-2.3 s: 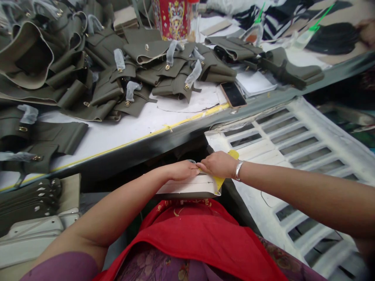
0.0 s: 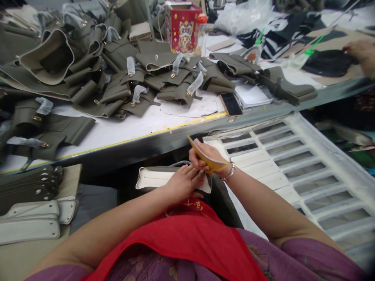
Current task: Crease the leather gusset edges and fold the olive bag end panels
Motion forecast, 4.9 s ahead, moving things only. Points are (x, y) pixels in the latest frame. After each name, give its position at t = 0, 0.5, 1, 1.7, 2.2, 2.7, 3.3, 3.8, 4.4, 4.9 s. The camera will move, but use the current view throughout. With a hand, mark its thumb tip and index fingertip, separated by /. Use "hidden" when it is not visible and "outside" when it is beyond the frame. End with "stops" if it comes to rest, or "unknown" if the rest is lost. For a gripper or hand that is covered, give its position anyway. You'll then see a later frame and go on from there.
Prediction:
yellow plastic creasing tool: (206, 158) (215, 194) (223, 223) (241, 226) (223, 199) (219, 199) (218, 203) (224, 205) (252, 190) (233, 171)
left hand: (203, 198)/(205, 173) (201, 197)/(202, 169) (205, 191)/(204, 166) (201, 186)/(208, 165) (200, 182)/(208, 165) (195, 183)/(207, 170) (209, 184)/(203, 163) (216, 179)/(207, 169) (201, 182)/(199, 164) (203, 195)/(202, 168)

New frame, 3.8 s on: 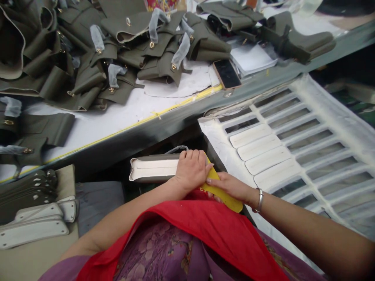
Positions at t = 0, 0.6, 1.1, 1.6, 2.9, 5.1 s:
olive leather bag with white insert: (167, 169) (166, 172) (165, 170) (163, 171) (161, 171) (160, 174)
yellow plastic creasing tool: (220, 190) (249, 174) (228, 155) hidden (233, 165) hidden
left hand: (211, 164)/(202, 154) (194, 169)/(191, 151) (199, 182)/(196, 154) (199, 182)/(197, 154) (196, 185)/(193, 157) (195, 187)/(192, 159)
right hand: (205, 179)/(207, 189) (229, 176)/(223, 172) (220, 148)/(218, 146) unknown

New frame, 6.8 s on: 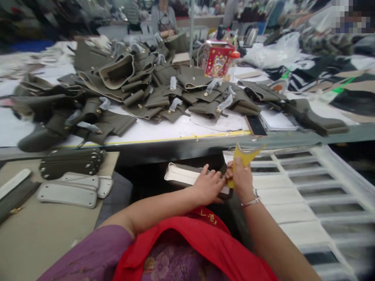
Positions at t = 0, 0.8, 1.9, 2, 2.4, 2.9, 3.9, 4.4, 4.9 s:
olive leather bag with white insert: (197, 180) (193, 174) (198, 178) (197, 177) (195, 175) (195, 174) (196, 170) (199, 173) (194, 178)
yellow plastic creasing tool: (241, 162) (178, 149) (173, 151) (173, 151) (173, 151) (177, 153) (185, 158) (192, 160) (191, 163)
left hand: (224, 203)/(226, 178) (158, 157)/(174, 161) (160, 165)/(169, 171) (160, 165)/(169, 170) (161, 163)/(169, 172) (163, 162)/(169, 170) (171, 159)/(175, 161) (177, 162)/(179, 162) (175, 165)/(175, 161)
right hand: (236, 156)/(231, 159) (165, 150)/(174, 153) (160, 160)/(167, 160) (159, 159)/(167, 159) (159, 160)/(168, 160) (162, 159)/(170, 161) (170, 159)/(177, 163) (177, 161)/(183, 164) (177, 158)/(185, 162)

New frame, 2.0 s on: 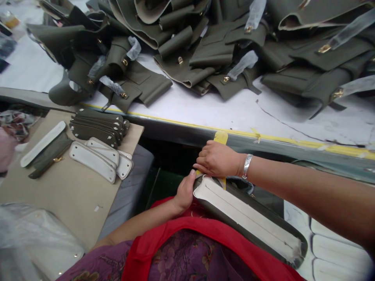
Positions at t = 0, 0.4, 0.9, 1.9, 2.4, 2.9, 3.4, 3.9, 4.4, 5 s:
olive leather bag with white insert: (248, 220) (248, 220) (249, 218) (255, 215) (256, 218) (244, 221) (249, 225) (244, 221) (245, 224) (246, 221)
yellow plastic creasing tool: (217, 158) (218, 159) (222, 164) (233, 175) (245, 183) (245, 191) (246, 185) (267, 205) (222, 256) (178, 208)
left hand: (192, 171)/(201, 178) (194, 170)/(202, 184) (197, 170)/(202, 182) (213, 174)/(215, 172) (219, 180)/(220, 176) (216, 186)/(216, 172) (215, 182)/(216, 176) (206, 172)/(211, 170) (197, 168)/(212, 171) (193, 164)/(211, 170)
right hand: (194, 167)/(204, 166) (194, 168)/(204, 167) (198, 167)/(207, 169) (209, 170)/(216, 174) (218, 176)/(226, 179) (223, 175)/(231, 181) (217, 176)/(228, 181) (240, 181)/(244, 190) (220, 248)/(216, 231) (182, 202)/(181, 199)

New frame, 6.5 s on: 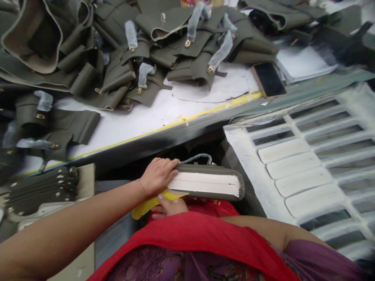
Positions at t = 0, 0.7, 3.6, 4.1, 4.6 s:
olive leather bag with white insert: (202, 183) (199, 195) (188, 187) (190, 185) (191, 189)
yellow plastic creasing tool: (156, 203) (205, 252) hidden (285, 207) (291, 205)
left hand: (177, 171)/(178, 163) (183, 186)/(179, 166) (233, 207)/(234, 175) (237, 209)/(234, 175) (238, 210)/(237, 177)
right hand: (156, 195)/(156, 192) (210, 233)/(203, 225) unknown

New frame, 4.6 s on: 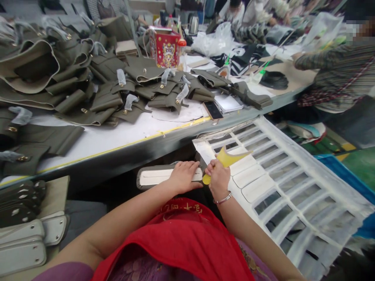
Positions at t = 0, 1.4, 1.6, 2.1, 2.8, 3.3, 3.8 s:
yellow plastic creasing tool: (221, 163) (218, 152) (238, 161) (241, 202) (232, 202) (232, 202) hidden
left hand: (203, 185)/(200, 163) (203, 185)/(200, 166) (190, 189)/(188, 169) (145, 190)/(137, 173) (146, 192)/(147, 164) (148, 189)/(152, 165) (141, 172)/(146, 165)
right hand: (214, 158)/(216, 156) (209, 150)/(211, 146) (228, 165)/(231, 161) (240, 201)/(239, 199) (199, 186)/(198, 163) (197, 184)/(189, 165) unknown

